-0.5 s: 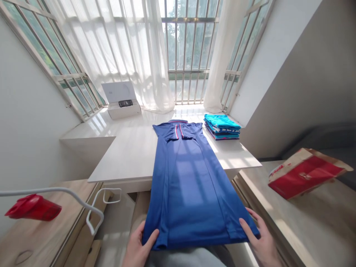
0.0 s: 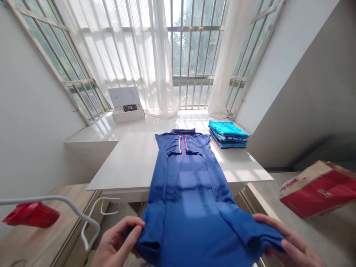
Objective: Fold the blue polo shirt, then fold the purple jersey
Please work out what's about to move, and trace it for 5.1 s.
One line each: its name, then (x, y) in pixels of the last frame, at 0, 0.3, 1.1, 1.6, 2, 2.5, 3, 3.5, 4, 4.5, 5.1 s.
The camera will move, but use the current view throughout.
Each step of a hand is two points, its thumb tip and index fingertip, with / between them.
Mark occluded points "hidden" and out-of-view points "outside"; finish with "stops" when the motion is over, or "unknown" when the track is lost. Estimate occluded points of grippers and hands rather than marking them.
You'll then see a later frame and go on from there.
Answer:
navy blue polo shirt: (189, 182) (187, 163) (186, 164) (188, 165) (188, 164) (188, 164) (188, 162) (187, 160) (187, 160) (184, 158) (183, 158)
left hand: (141, 229)/(141, 226) (156, 150)/(156, 155) (157, 161)/(158, 161) (158, 156)/(158, 158) (163, 158)/(164, 158) (164, 158)/(165, 159) (164, 156)/(164, 157) (163, 153)/(165, 153) (174, 159)/(170, 151) (173, 161)/(167, 151) (171, 169)/(167, 158)
right hand: (278, 231)/(257, 217) (226, 155)/(222, 155) (212, 160)/(215, 162) (216, 155)/(219, 158) (213, 163)/(214, 159) (211, 155)/(214, 160) (210, 153)/(213, 158) (211, 150)/(211, 151) (197, 160)/(200, 152) (196, 162)/(198, 153) (198, 169)/(202, 159)

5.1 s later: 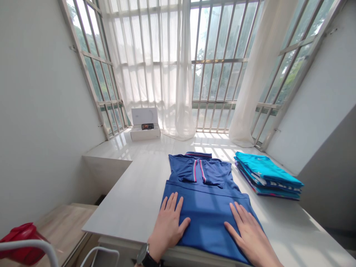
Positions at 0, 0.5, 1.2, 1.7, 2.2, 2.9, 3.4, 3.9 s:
right hand: (225, 223)/(229, 205) (225, 223)/(230, 205) (225, 224)/(232, 206) (225, 224)/(231, 206) (225, 224)/(231, 206) (225, 224)/(231, 206) (225, 228)/(232, 210) (239, 251)/(239, 225)

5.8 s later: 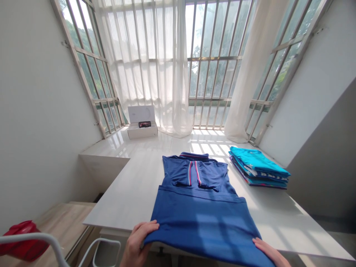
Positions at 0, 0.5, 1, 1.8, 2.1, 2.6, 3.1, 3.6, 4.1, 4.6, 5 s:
navy blue polo shirt: (199, 205) (199, 205) (198, 208) (196, 197) stops
left hand: (153, 237)/(158, 227) (151, 235)/(157, 228) (146, 216)/(147, 213) (165, 170)/(162, 175) (164, 172)/(162, 176) (183, 167)/(181, 160) (185, 170)/(181, 168) (185, 169)/(180, 169) (182, 167)/(181, 168) (187, 173)/(187, 166) (183, 167)/(186, 167)

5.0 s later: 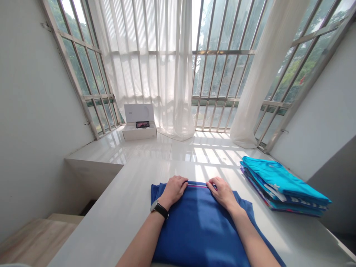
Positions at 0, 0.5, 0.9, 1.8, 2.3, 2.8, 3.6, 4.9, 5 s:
left hand: (187, 183)/(189, 182) (187, 183)/(189, 182) (187, 184)/(189, 182) (187, 184)/(189, 182) (187, 184)/(189, 183) (187, 184)/(189, 182) (187, 184)/(189, 182) (175, 198)/(179, 190) (175, 199)/(179, 192)
right hand: (208, 182)/(209, 187) (208, 183)/(210, 187) (208, 183)/(209, 188) (208, 183)/(209, 188) (208, 183)/(209, 188) (208, 183)/(209, 188) (208, 183)/(209, 188) (217, 254)/(215, 233) (213, 266)/(213, 238)

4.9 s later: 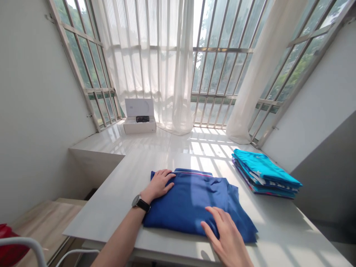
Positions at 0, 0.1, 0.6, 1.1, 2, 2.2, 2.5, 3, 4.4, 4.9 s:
navy blue polo shirt: (195, 202) (195, 201) (187, 199) (191, 201) (189, 194) (188, 196) (195, 190) (198, 195) (198, 194) (199, 192)
left hand: (172, 182)/(175, 176) (172, 183)/(175, 177) (168, 216)/(167, 200) (193, 219)/(191, 198) (193, 225)/(190, 200) (194, 225)/(191, 199) (205, 215)/(199, 193) (176, 240)/(183, 229) (183, 247)/(183, 242) (178, 207)/(180, 206)
right hand: (204, 221)/(204, 208) (201, 231)/(202, 212) (194, 181)/(194, 177) (190, 172)/(189, 173) (182, 165)/(183, 157) (185, 171)/(186, 158) (201, 229)/(198, 201) (197, 227)/(193, 214) (198, 200)/(198, 206) (193, 214)/(187, 209)

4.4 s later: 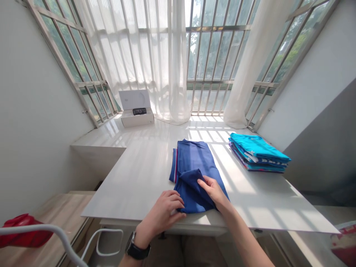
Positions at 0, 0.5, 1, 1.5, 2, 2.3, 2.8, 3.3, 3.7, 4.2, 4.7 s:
navy blue polo shirt: (197, 174) (198, 173) (198, 172) (195, 174) (183, 181) (188, 179) (179, 184) (193, 176) stops
left hand: (186, 216)/(186, 212) (180, 187)/(182, 185) (188, 194)/(191, 184) (185, 201)/(186, 188) (171, 194)/(168, 180) (169, 195)/(172, 183) (178, 197)/(175, 181) (186, 182)/(192, 168) (186, 210)/(190, 196) (193, 209)/(195, 201) (192, 190)/(194, 189)
right hand: (197, 179)/(198, 184) (194, 190)/(188, 187) (197, 207)/(191, 196) (198, 217)/(197, 195) (195, 194)/(191, 181) (211, 191)/(210, 180) (194, 209)/(190, 200) (196, 208)/(194, 198) (202, 208)/(197, 195) (203, 208)/(200, 198) (217, 203)/(212, 193)

